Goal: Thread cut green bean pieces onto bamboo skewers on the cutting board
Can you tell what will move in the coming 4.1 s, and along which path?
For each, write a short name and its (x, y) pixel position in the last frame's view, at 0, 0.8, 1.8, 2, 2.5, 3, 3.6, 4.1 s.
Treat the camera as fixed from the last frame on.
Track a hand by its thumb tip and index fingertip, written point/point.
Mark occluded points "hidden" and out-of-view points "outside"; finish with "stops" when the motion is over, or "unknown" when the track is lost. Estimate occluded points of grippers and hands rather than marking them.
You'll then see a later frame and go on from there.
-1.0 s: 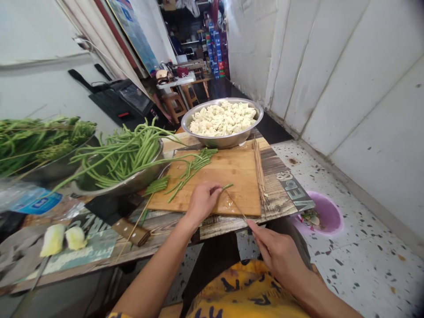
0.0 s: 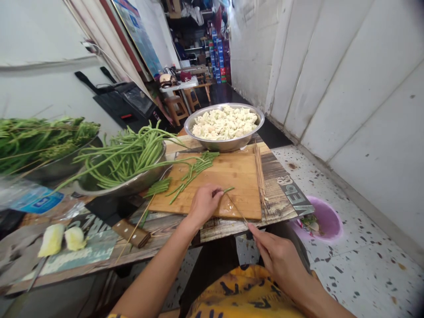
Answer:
bamboo skewer: (239, 213) (239, 213) (227, 193) (230, 196) (231, 209) (228, 210) (241, 216) (240, 215)
cut green bean piece: (226, 191) (226, 192) (229, 193) (230, 196) (231, 209) (228, 210) (242, 215) (241, 215)
left hand: (221, 193)/(224, 194) (222, 193)/(225, 195) (224, 195)/(227, 197) (205, 186)/(209, 184) (183, 190)/(183, 189) (191, 187)/(194, 186) (213, 188)/(213, 187) (218, 192)/(220, 194)
right hand: (258, 240)/(247, 225) (257, 238)/(245, 224) (239, 211)/(232, 202) (241, 219)/(234, 202) (249, 232)/(238, 220) (246, 231)/(235, 220) (262, 242)/(249, 226) (260, 241)/(247, 225)

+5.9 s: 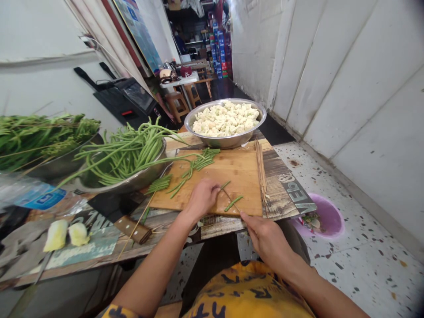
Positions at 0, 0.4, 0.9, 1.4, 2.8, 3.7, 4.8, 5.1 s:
bamboo skewer: (234, 204) (225, 191) (227, 191) (234, 203) (237, 212) (237, 211) (235, 210) (233, 208)
cut green bean piece: (233, 203) (225, 191) (228, 192) (234, 203) (238, 212) (238, 212) (235, 212) (234, 210)
cut green bean piece: (223, 186) (223, 186) (226, 190) (232, 200) (236, 210) (236, 209) (233, 209) (232, 207)
left hand: (218, 188)/(221, 192) (218, 189)/(222, 192) (184, 183)/(187, 181) (182, 186)/(183, 188) (216, 190)/(219, 190) stops
right hand: (249, 223)/(238, 214) (238, 209)/(231, 203) (241, 215)/(234, 204) (249, 226)/(239, 213) (257, 239)/(245, 224) (257, 238)/(244, 222) (254, 236)/(241, 223) (252, 232)/(240, 220)

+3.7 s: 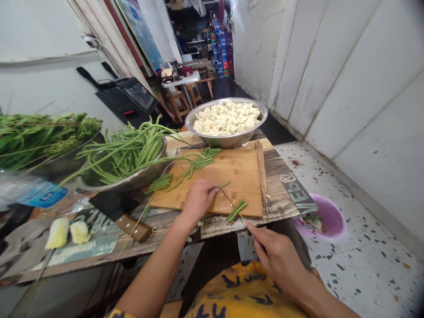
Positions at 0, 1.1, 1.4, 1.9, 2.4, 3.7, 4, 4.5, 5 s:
bamboo skewer: (237, 210) (235, 209) (233, 207) (223, 191) (228, 199) (239, 213) stops
cut green bean piece: (238, 212) (235, 211) (234, 209) (224, 192) (229, 200) (239, 214) stops
cut green bean piece: (236, 208) (233, 208) (232, 207) (222, 189) (227, 197) (237, 211) stops
cut green bean piece: (221, 186) (221, 186) (220, 186) (220, 186) (225, 195) (236, 209) stops
left hand: (216, 189)/(219, 190) (216, 188)/(218, 192) (215, 189)/(219, 191) (216, 188)/(220, 192) (173, 187)/(178, 185) (218, 191)/(220, 192) stops
right hand: (257, 238)/(244, 222) (254, 236)/(241, 222) (252, 232)/(239, 220) (237, 211)/(230, 203) (244, 220)/(234, 210) (260, 240)/(247, 225) stops

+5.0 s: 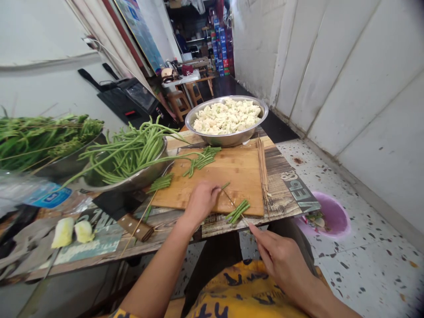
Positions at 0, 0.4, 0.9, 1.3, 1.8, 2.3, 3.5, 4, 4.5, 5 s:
bamboo skewer: (238, 211) (238, 211) (238, 211) (237, 210) (237, 210) (236, 209) (226, 189) (229, 192) (240, 211) (239, 209)
cut green bean piece: (239, 213) (240, 213) (239, 213) (238, 212) (238, 212) (237, 211) (227, 190) (230, 193) (241, 213) (241, 210)
cut green bean piece: (237, 211) (238, 211) (237, 210) (236, 210) (236, 210) (235, 209) (225, 188) (228, 190) (239, 210) (239, 208)
cut green bean piece: (236, 208) (236, 208) (235, 208) (235, 208) (235, 207) (233, 207) (224, 185) (227, 187) (238, 209) (237, 205)
right hand: (260, 240)/(247, 225) (261, 239)/(248, 224) (260, 240)/(247, 224) (259, 239)/(246, 224) (259, 239)/(246, 223) (257, 239)/(244, 223) (240, 212)/(232, 202) (243, 215)/(235, 204) (263, 241)/(249, 225) (261, 236)/(248, 223)

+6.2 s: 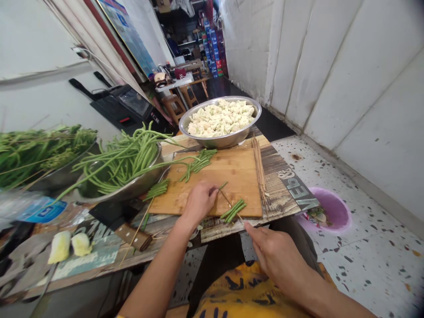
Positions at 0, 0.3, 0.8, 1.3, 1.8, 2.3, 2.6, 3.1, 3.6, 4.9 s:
bamboo skewer: (234, 210) (233, 210) (232, 207) (227, 193) (237, 209) (234, 205) (239, 212) (254, 213) hidden (239, 202)
cut green bean piece: (235, 212) (234, 211) (234, 209) (228, 195) (238, 210) (235, 207) (239, 214) hidden hidden (238, 204)
cut green bean piece: (233, 209) (232, 209) (232, 207) (226, 192) (236, 207) (233, 204) (237, 211) hidden hidden (237, 202)
cut green bean piece: (231, 208) (230, 207) (230, 204) (224, 189) (234, 205) (232, 202) (236, 210) hidden hidden (235, 199)
pile of cut green beans: (200, 161) (200, 161) (200, 161) (200, 161) (200, 161) (200, 161) (200, 161) (200, 161) hidden (207, 172)
left hand: (216, 190)/(218, 192) (215, 191)/(218, 192) (216, 191)/(219, 193) (219, 192)/(224, 195) (215, 187)/(220, 189) (219, 192)/(222, 193) (212, 188)/(214, 192) (343, 177)/(333, 183) (273, 140)/(269, 141) (204, 172)/(202, 168)
right hand: (257, 240)/(243, 224) (257, 239)/(242, 222) (254, 234)/(240, 218) (241, 214)/(235, 206) (259, 233)/(245, 220) (256, 230)/(243, 217) (263, 241)/(247, 227) (273, 245)/(262, 225) (288, 245)/(273, 227) (259, 228)/(247, 214)

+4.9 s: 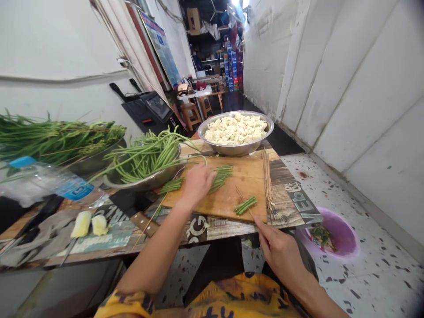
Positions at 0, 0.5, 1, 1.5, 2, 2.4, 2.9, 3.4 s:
bamboo skewer: (247, 206) (243, 208) (248, 213) (246, 215) (247, 217) (247, 217) (247, 216) (242, 208)
cut green bean piece: (246, 208) (244, 209) (248, 215) (247, 217) (247, 218) (248, 218) (246, 217) (242, 210)
cut green bean piece: (245, 205) (242, 208) (247, 212) (245, 214) (246, 216) (246, 216) (245, 215) (240, 207)
cut green bean piece: (244, 202) (240, 205) (245, 210) (244, 212) (245, 213) (245, 213) (244, 212) (239, 205)
cut green bean piece: hidden (222, 191) (232, 194) stops
left hand: (218, 175)/(216, 171) (220, 191)/(220, 192) (231, 197)/(232, 195) (226, 195)/(228, 196) (228, 196)/(230, 198) (228, 196)/(229, 198) (228, 196)/(231, 197) (230, 197)/(233, 199)
right hand: (264, 232)/(254, 218) (261, 233)/(251, 221) (267, 240)/(255, 226) (266, 243)/(253, 227) (267, 246)/(255, 229) (267, 245)/(255, 229) (266, 242)/(254, 227) (259, 233)/(248, 221)

